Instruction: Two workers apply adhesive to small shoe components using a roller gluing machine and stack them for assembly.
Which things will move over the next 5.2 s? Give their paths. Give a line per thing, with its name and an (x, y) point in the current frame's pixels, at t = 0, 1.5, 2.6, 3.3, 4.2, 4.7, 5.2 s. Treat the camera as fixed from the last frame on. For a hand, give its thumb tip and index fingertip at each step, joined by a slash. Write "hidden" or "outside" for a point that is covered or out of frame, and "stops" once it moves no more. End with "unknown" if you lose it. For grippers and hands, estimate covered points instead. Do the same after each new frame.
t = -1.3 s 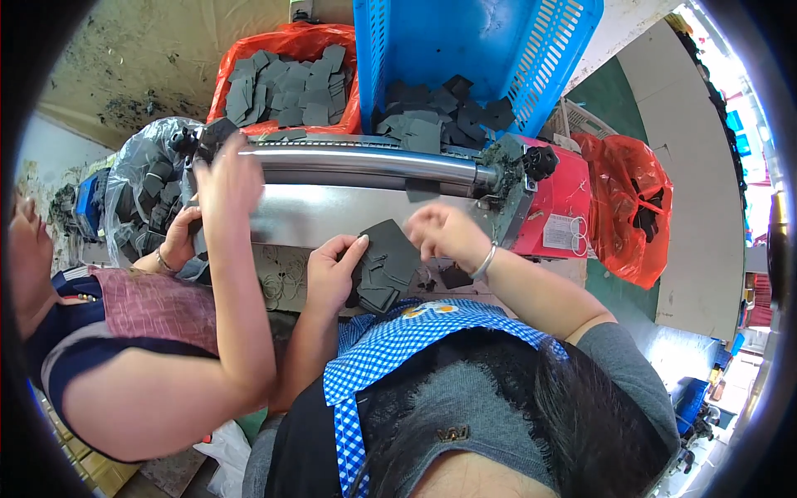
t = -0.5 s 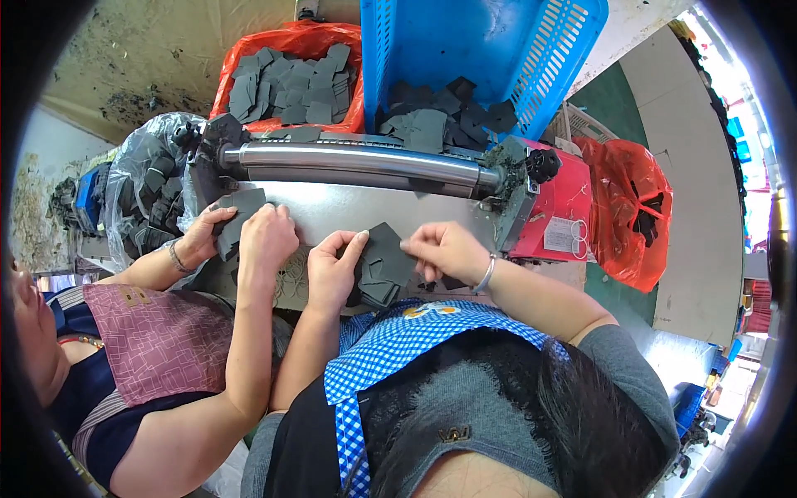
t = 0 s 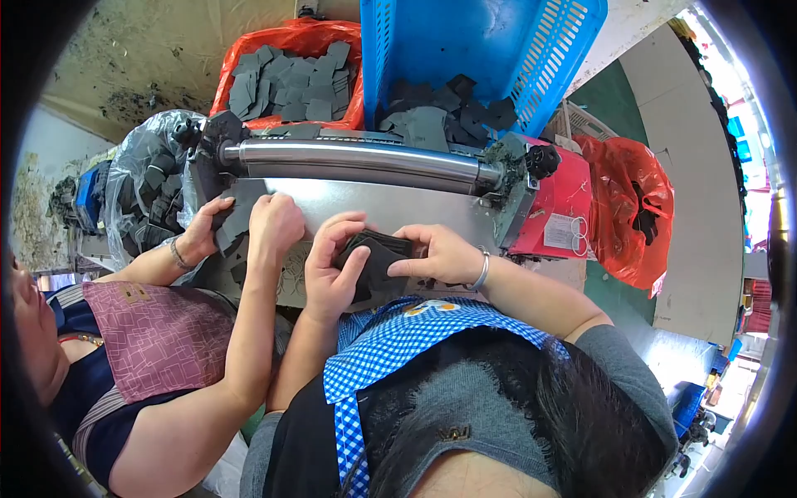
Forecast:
fanned stack of dark gray shoe pieces: (375, 264) (377, 233) (373, 232) (372, 233) (375, 232) (388, 228) (379, 226)
left hand: (369, 249)/(362, 224) (377, 231)/(372, 220) (371, 235)/(368, 221) (373, 234)/(371, 224) (375, 232)/(374, 214) (387, 228)/(384, 212) (376, 227)/(374, 218)
right hand: (394, 273)/(394, 248) (432, 202)/(429, 207) (417, 216)/(417, 223) (429, 209)/(432, 220) (456, 203)/(451, 211) (424, 225)/(417, 229) (427, 218)/(431, 227)

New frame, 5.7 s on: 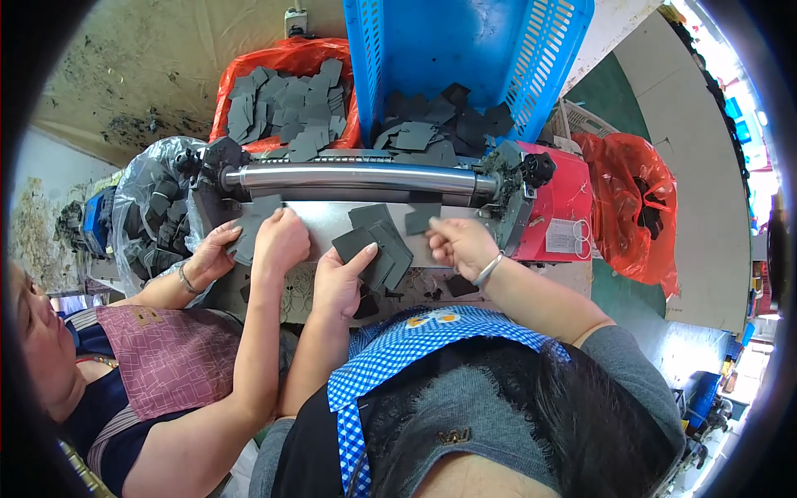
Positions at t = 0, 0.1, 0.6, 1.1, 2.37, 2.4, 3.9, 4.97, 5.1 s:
right hand: (431, 222)/(429, 235) (425, 226)/(423, 235) (431, 213)/(429, 224) (429, 215)/(432, 228) (416, 231)/(418, 240) (416, 231)/(418, 240) (409, 239)/(411, 243) (417, 235)/(422, 243) (417, 237)/(422, 245)

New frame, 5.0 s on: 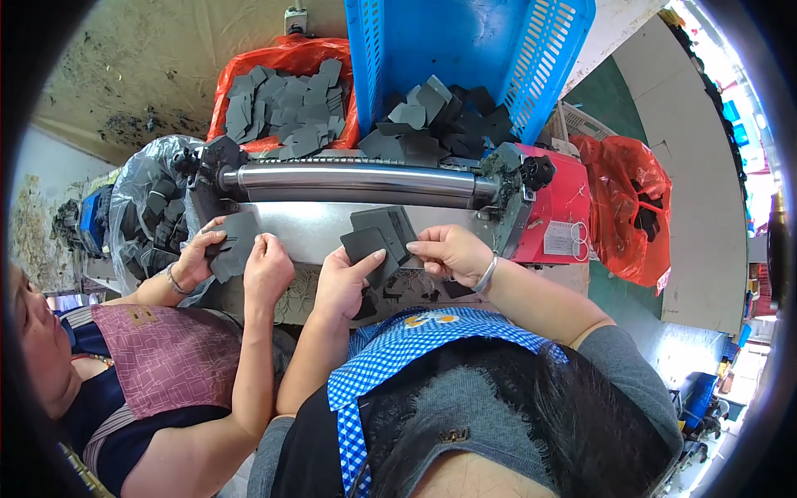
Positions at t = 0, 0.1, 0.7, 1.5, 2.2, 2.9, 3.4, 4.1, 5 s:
right hand: (416, 236)/(421, 244) (416, 238)/(421, 246) (428, 218)/(428, 226) (414, 245)/(413, 252) (433, 220)/(432, 228) (414, 243)/(415, 249) (413, 244)/(415, 248) (423, 236)/(427, 246) (409, 255)/(413, 258)

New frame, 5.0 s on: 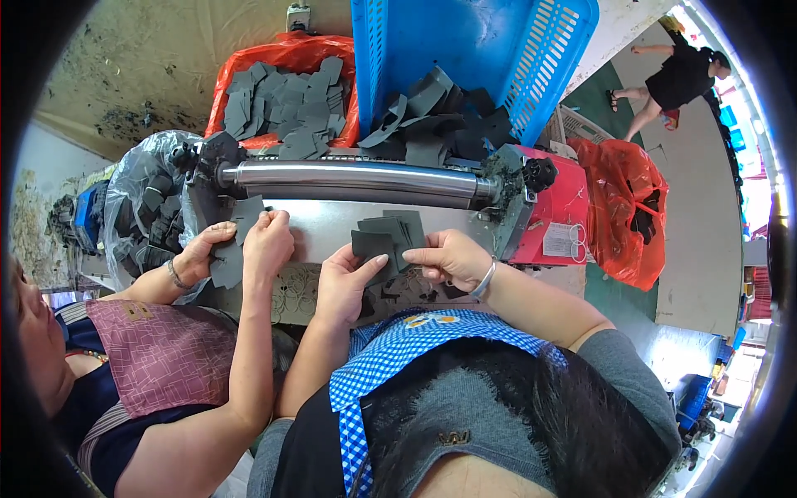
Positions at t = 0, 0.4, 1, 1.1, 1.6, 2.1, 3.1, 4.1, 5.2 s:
fanned stack of dark gray shoe pieces: (386, 243) (380, 247) (380, 244) (377, 243) (359, 248) (403, 225) hidden hidden hidden
thick bundle of black shoe pieces: (365, 306) (365, 306) (365, 306) (365, 306) (365, 306) (365, 306) (365, 306) (347, 289) (364, 297)
left hand: (383, 257)/(382, 243) (382, 257)/(380, 242) (381, 255)/(378, 241) (375, 252)/(372, 239) (367, 247)/(370, 239) (370, 244)/(369, 238) (349, 281)/(341, 279) (359, 301)/(333, 283) (363, 295)/(344, 270)
right hand: (410, 254)/(414, 258) (415, 246)/(417, 251) (414, 244)/(417, 253) (418, 240)/(420, 250) (428, 225)/(425, 236) (421, 238)/(422, 246) (392, 188)/(401, 169) (388, 145)/(397, 130) (377, 319)/(368, 290)

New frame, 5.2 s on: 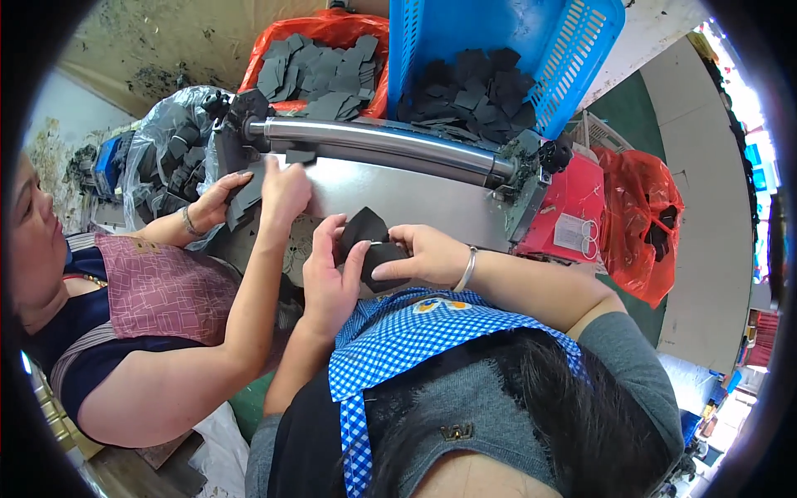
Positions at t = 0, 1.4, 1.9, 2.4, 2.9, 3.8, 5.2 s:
thick bundle of black shoe pieces: (371, 250) (388, 258) (420, 196) (379, 247) (374, 229) (389, 211) (383, 209)
thin pale rubber band: (375, 243) (368, 268) hidden hidden hidden hidden hidden
left hand: (371, 250)/(355, 224) (346, 243)/(342, 239) (354, 282)/(346, 274) (365, 222)/(386, 209) (386, 222)/(374, 193) (398, 220)/(387, 201) (386, 221)/(384, 209)
right hand: (381, 277)/(376, 251) (411, 286)/(382, 254) (417, 226)/(417, 191) (395, 278)/(391, 225) (403, 255)/(398, 232) (416, 222)/(421, 227) (418, 218)/(421, 222)

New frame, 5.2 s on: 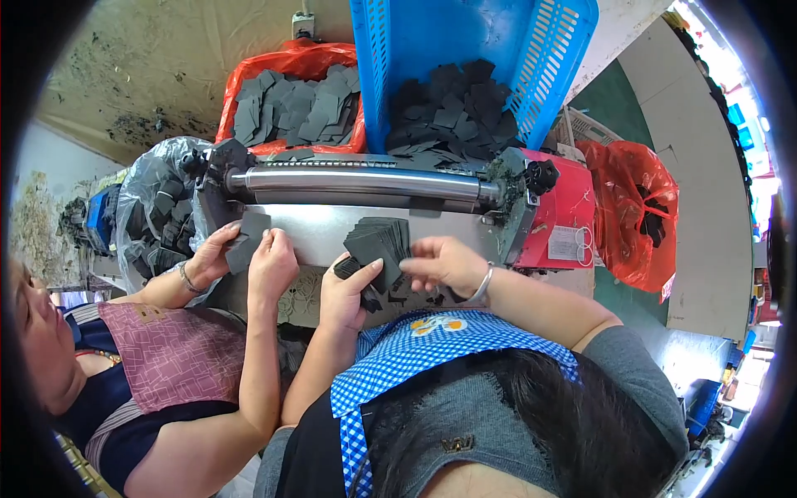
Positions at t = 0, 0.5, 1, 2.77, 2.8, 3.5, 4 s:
right hand: (410, 255)/(413, 257) (425, 233)/(427, 244) (416, 242)/(422, 252) (414, 244)/(419, 254) (416, 242)/(420, 253) (408, 258)/(410, 261) (416, 243)/(417, 246)

